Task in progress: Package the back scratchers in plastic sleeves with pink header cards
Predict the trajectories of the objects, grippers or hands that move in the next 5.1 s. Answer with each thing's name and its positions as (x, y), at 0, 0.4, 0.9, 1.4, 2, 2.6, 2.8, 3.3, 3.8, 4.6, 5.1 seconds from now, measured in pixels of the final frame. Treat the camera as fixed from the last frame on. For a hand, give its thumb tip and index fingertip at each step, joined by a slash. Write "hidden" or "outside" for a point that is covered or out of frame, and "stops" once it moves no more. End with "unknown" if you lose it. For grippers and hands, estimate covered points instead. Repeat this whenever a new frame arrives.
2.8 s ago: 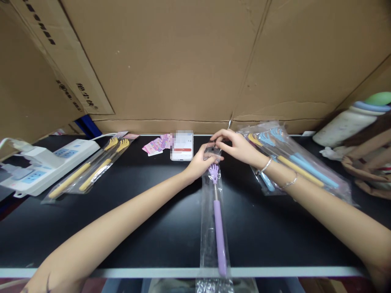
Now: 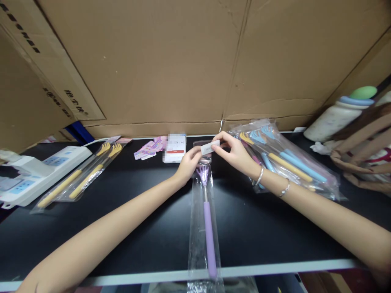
pink header card with white back: (209, 147) (203, 146) (200, 148) (204, 149) (203, 149) (203, 153) (203, 153) (201, 152) (202, 155) (200, 158) (200, 160)
left hand: (204, 152)/(208, 149) (205, 152)/(208, 149) (205, 150)/(208, 150) (206, 148)/(211, 152) (206, 148)/(209, 150) (203, 145)/(207, 149) (204, 147)/(206, 149) (201, 146)/(204, 145) (198, 146)/(202, 141) (197, 150)/(199, 141) (196, 152)/(201, 142)
right hand: (213, 146)/(213, 145) (206, 145)/(206, 145) (206, 146)/(206, 147) (207, 142)/(209, 146) (206, 142)/(206, 147) (206, 146)/(204, 147) (207, 147)/(204, 147) (204, 151)/(200, 146) (204, 152)/(200, 149) (204, 155)/(199, 152) (205, 157)/(199, 156)

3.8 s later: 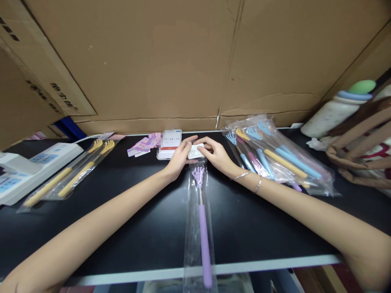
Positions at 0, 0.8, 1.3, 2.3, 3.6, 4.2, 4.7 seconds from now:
purple back scratcher in clear sleeve: (202, 212) (202, 213) (202, 214) (203, 211) (203, 205) stops
left hand: (192, 141)/(197, 137) (192, 146)/(194, 136) (191, 148)/(196, 138) (192, 140)/(195, 136) (190, 147)/(193, 146) (194, 149)/(193, 141) (191, 149)/(192, 141)

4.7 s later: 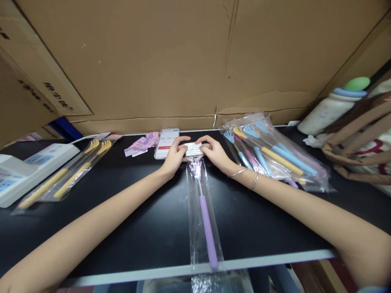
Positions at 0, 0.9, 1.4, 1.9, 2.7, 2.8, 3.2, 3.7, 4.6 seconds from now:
purple back scratcher in clear sleeve: (203, 202) (205, 201) (210, 197) (210, 191) (214, 195) (213, 197) (214, 203) (195, 200) (198, 197)
pink header card with white back: (194, 149) (195, 147) (200, 145) (199, 142) (205, 147) (206, 147) (208, 150) (200, 149) (196, 146)
left hand: (189, 148)/(189, 139) (189, 149)/(192, 136) (192, 144)/(194, 139) (196, 147)/(197, 142) (202, 154)/(208, 146) (205, 158)/(212, 150) (209, 166)/(212, 158) (203, 165)/(202, 157) (201, 157)/(203, 152)
right hand: (202, 149)/(197, 145) (202, 149)/(196, 142) (203, 147)/(204, 141) (205, 144)/(206, 141) (205, 149)/(206, 147) (206, 150)/(206, 148) (206, 151)/(203, 150) (212, 145)/(207, 145) (203, 149)/(202, 146)

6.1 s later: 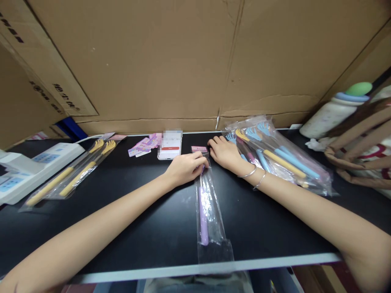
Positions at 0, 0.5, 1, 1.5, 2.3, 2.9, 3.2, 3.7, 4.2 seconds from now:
left hand: (202, 164)/(205, 166) (202, 165)/(206, 166) (202, 164)/(205, 168) (193, 174)/(200, 170) (190, 171)/(200, 170) stops

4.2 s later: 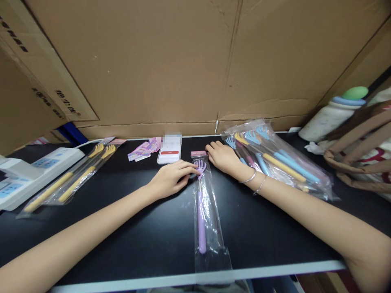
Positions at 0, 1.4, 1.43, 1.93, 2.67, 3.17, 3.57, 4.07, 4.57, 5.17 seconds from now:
purple back scratcher in clear sleeve: (201, 203) (202, 207) (202, 207) (202, 214) (185, 255) (75, 188) (73, 171) (68, 173) (60, 174) (60, 174)
pink header card with white back: (199, 154) (199, 154) (198, 155) (198, 157) (184, 185) (123, 121) (102, 140) stops
left hand: (188, 175)/(200, 175) (194, 181)/(202, 176) (193, 182)/(203, 178) (198, 214)/(215, 203) outside/(199, 287) (74, 184)/(98, 185) (67, 166)/(86, 161) (62, 166)/(83, 165) (118, 164)/(125, 161) (190, 174)/(198, 174)

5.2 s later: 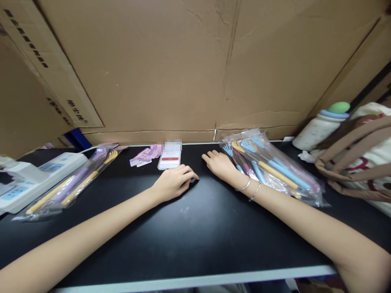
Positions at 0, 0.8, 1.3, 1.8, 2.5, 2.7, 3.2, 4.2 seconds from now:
blue back scratcher in clear sleeve: (279, 167) (279, 167) (279, 167) (279, 167) (286, 163) (288, 157) (274, 121) (202, 184)
right hand: (208, 161)/(205, 160) (208, 162)/(206, 160) (222, 162)/(216, 157) (259, 136)/(264, 137) (273, 136)/(278, 146) (288, 122)/(291, 135) (278, 96)/(267, 96) (202, 166)/(202, 163)

